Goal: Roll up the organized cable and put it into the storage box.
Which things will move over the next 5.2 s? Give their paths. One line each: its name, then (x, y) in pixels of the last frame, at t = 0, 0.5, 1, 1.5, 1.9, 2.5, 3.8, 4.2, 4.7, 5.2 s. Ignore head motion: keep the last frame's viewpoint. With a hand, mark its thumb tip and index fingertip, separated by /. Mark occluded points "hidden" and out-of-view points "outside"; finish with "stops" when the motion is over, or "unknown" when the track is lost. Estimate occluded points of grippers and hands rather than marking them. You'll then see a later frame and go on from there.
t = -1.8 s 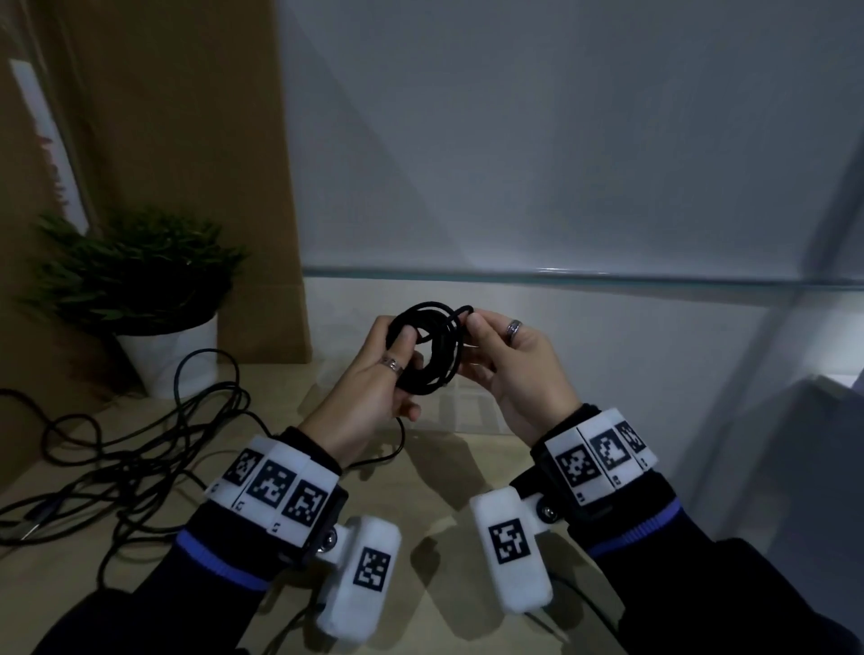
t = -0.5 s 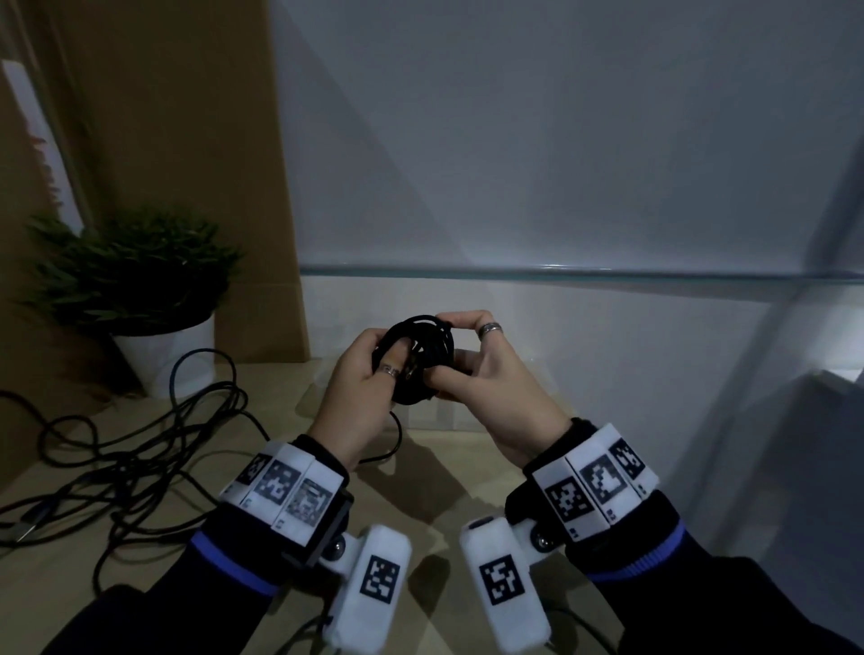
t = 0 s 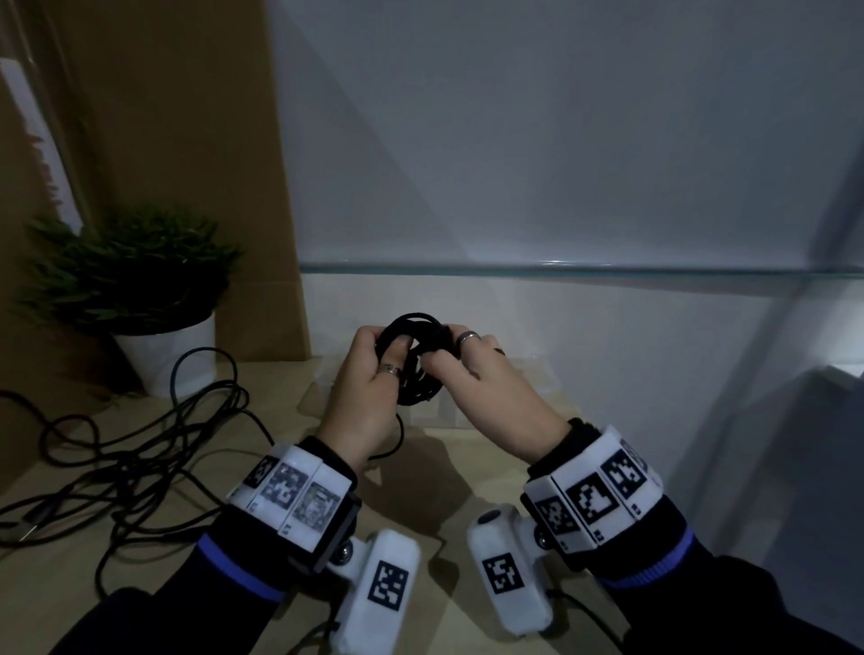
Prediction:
black cable: (414, 357) (427, 365) (413, 369) (431, 373) (433, 377) (430, 400) (374, 359) (372, 366) (378, 373) (380, 376)
left hand: (396, 332)/(407, 332) (454, 368)/(437, 342) (442, 366)/(424, 344) (441, 381)/(436, 348) (447, 392)/(434, 348) (449, 417)/(460, 370) (350, 389)/(371, 380) (354, 381)/(371, 369) (356, 379)/(375, 376) (357, 379)/(376, 382)
right hand: (414, 350)/(414, 358) (440, 329)/(434, 358) (421, 350)/(441, 344) (437, 347)/(453, 337) (441, 350)/(445, 336) (438, 365)/(443, 357) (382, 352)/(397, 357) (386, 363)/(411, 364) (401, 364)/(404, 364) (390, 365)/(379, 361)

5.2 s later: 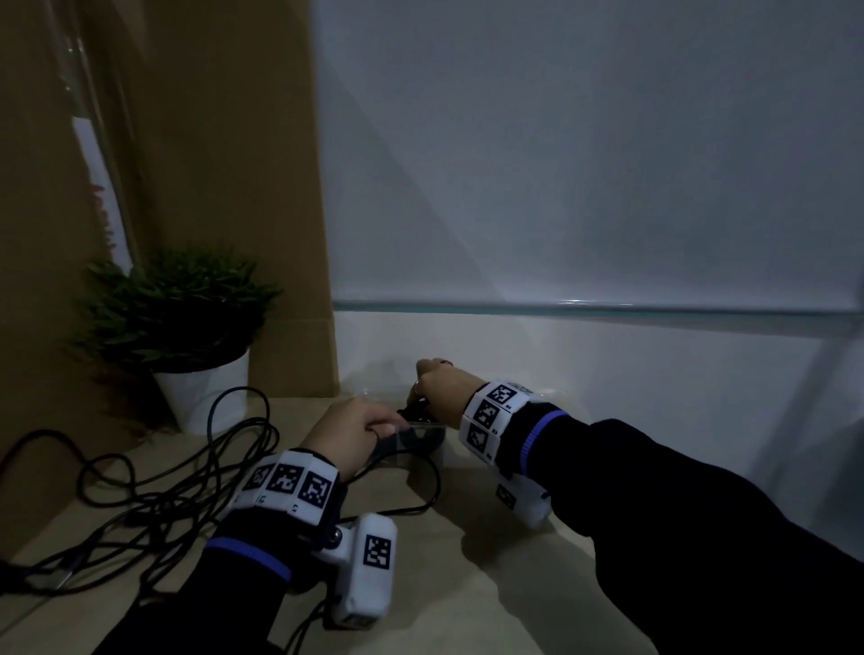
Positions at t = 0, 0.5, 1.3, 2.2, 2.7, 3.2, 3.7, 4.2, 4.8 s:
black cable: (421, 427) (424, 437) (425, 466) stops
black cable: (433, 501) (433, 501) (433, 501) (443, 381) (440, 386) (517, 389) (532, 357) (491, 368) (422, 424)
left hand: (389, 422)/(408, 425) (396, 424)/(419, 424) (371, 397)/(376, 393) (365, 397)/(333, 424) (420, 384)/(410, 400) (420, 382)/(404, 412) (462, 387)/(468, 418) (460, 391)/(461, 422) (412, 349)/(432, 334)
right hand: (421, 406)/(409, 402) (418, 410)/(409, 405) (432, 448)/(458, 463) (737, 271)/(729, 288) (453, 406)/(451, 365) (677, 334)/(658, 344) (626, 319)/(606, 338) (531, 359)/(530, 389) (454, 491)/(426, 499)

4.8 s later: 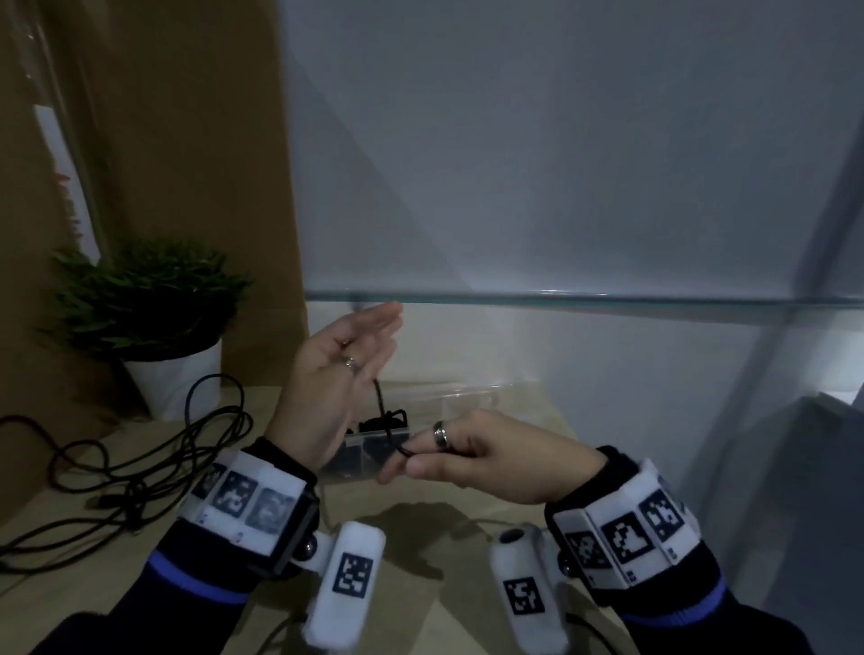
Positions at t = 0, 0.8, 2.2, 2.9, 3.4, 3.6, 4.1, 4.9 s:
black cable: (381, 401) (397, 361) (401, 374) (449, 421) (453, 426) (454, 406) (357, 343) (367, 348)
left hand: (373, 333)/(392, 319) (334, 304)/(382, 298) (392, 339)/(420, 335) (468, 449)/(481, 444) (443, 459)/(477, 454) (454, 387)/(467, 421) (341, 308)/(351, 336) (352, 311)/(391, 319)
right hand: (409, 461)/(385, 469) (434, 445)/(419, 460) (421, 449)/(399, 452) (464, 348)/(452, 359) (467, 342)/(463, 366) (459, 365)/(473, 406) (459, 380)/(473, 386) (422, 433)/(427, 453)

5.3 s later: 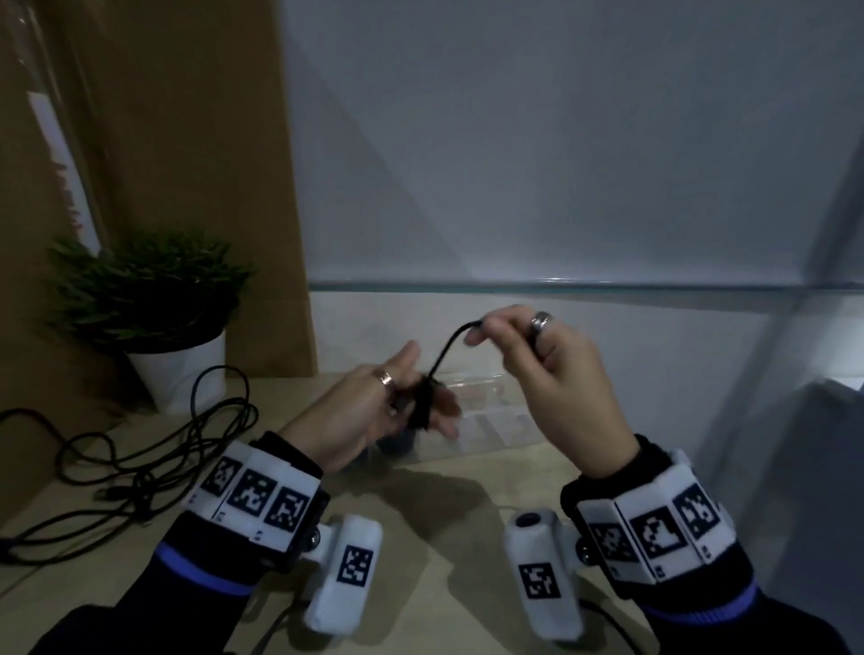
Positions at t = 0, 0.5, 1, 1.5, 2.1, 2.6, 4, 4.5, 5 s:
black cable: (424, 397) (391, 351) (449, 406) (394, 345) (433, 356) (450, 417) (451, 391) (407, 381) (418, 360)
left hand: (424, 346)/(457, 404) (380, 315)/(410, 324) (463, 410)/(478, 411) (370, 306)/(408, 317) (435, 358)/(450, 348) (456, 361)/(478, 412) (463, 368)/(473, 395) (420, 326)/(433, 393) (412, 342)/(421, 364)
right hand: (489, 319)/(467, 343) (411, 477)/(410, 506) (495, 323)/(488, 329) (431, 414)/(425, 428) (474, 370)/(462, 380) (458, 347)/(450, 353) (483, 337)/(472, 342) (439, 367)/(434, 399) (450, 349)/(437, 388)

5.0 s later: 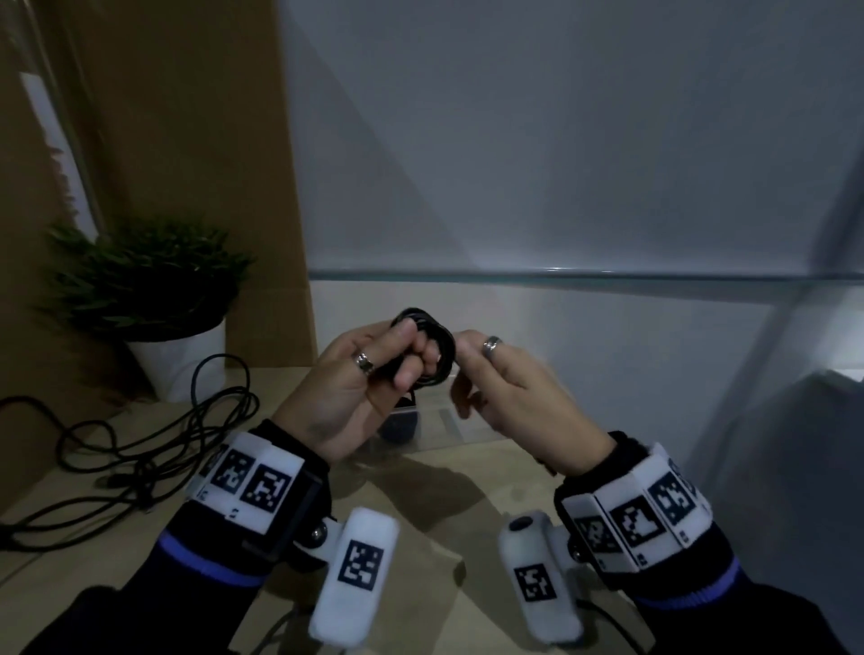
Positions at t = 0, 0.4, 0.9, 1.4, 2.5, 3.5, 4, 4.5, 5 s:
black cable: (421, 347) (447, 351) (435, 351) (446, 364) (433, 376) (446, 359) (442, 365) (444, 369) (426, 360)
left hand: (415, 328)/(424, 350) (446, 330)/(454, 359) (423, 336)/(430, 364) (430, 342)/(442, 372) (424, 358)/(434, 381) (431, 343)/(444, 367) (428, 345)/(445, 361) (432, 356)/(442, 375) (416, 344)/(430, 362)
right hand: (453, 336)/(439, 376) (453, 337)/(465, 368) (517, 313)/(499, 321) (497, 329)/(486, 331) (462, 345)/(453, 343) (496, 316)/(485, 325) (483, 341)/(471, 345) (431, 395)/(446, 318) (453, 342)/(468, 334)

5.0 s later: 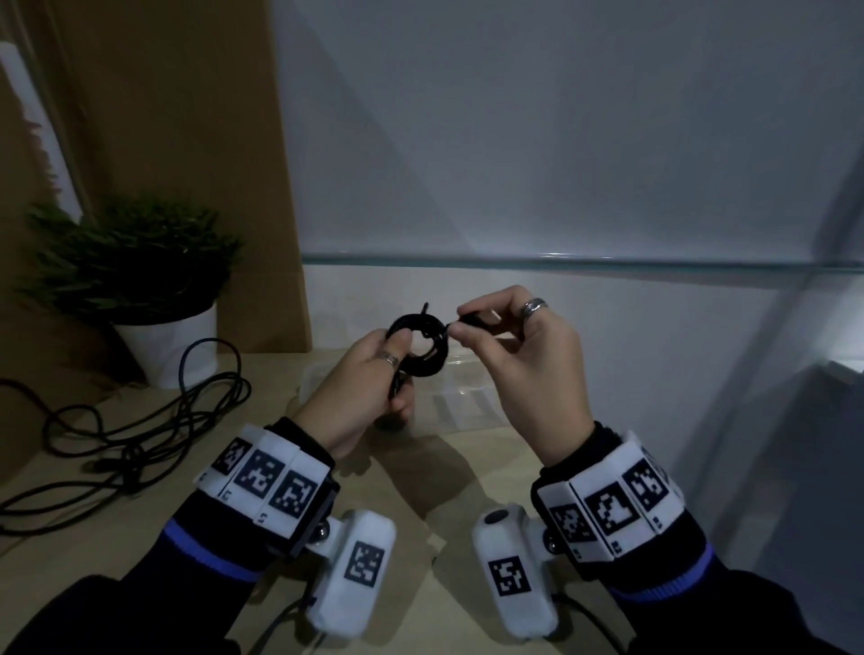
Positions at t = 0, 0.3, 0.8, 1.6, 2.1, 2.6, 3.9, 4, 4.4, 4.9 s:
black cable: (417, 344) (388, 323) (404, 344) (414, 356) (387, 348) (429, 353) (436, 339) (432, 340) (450, 340) (445, 347)
left hand: (408, 328)/(422, 347) (382, 306)/(396, 318) (429, 312)/(405, 336) (441, 342)/(450, 334) (393, 316)/(406, 326) (417, 319)/(436, 322) (428, 342)/(434, 321) (425, 344)/(430, 319) (440, 348)/(447, 326) (438, 349)/(445, 331)
right hand: (445, 326)/(460, 317) (446, 348)/(441, 339) (426, 387)/(425, 387) (430, 352)/(443, 373) (451, 334)/(445, 348) (453, 320)/(434, 328) (441, 333)/(449, 310) (444, 329)/(442, 312) (476, 311)/(473, 312) (478, 312)/(477, 315)

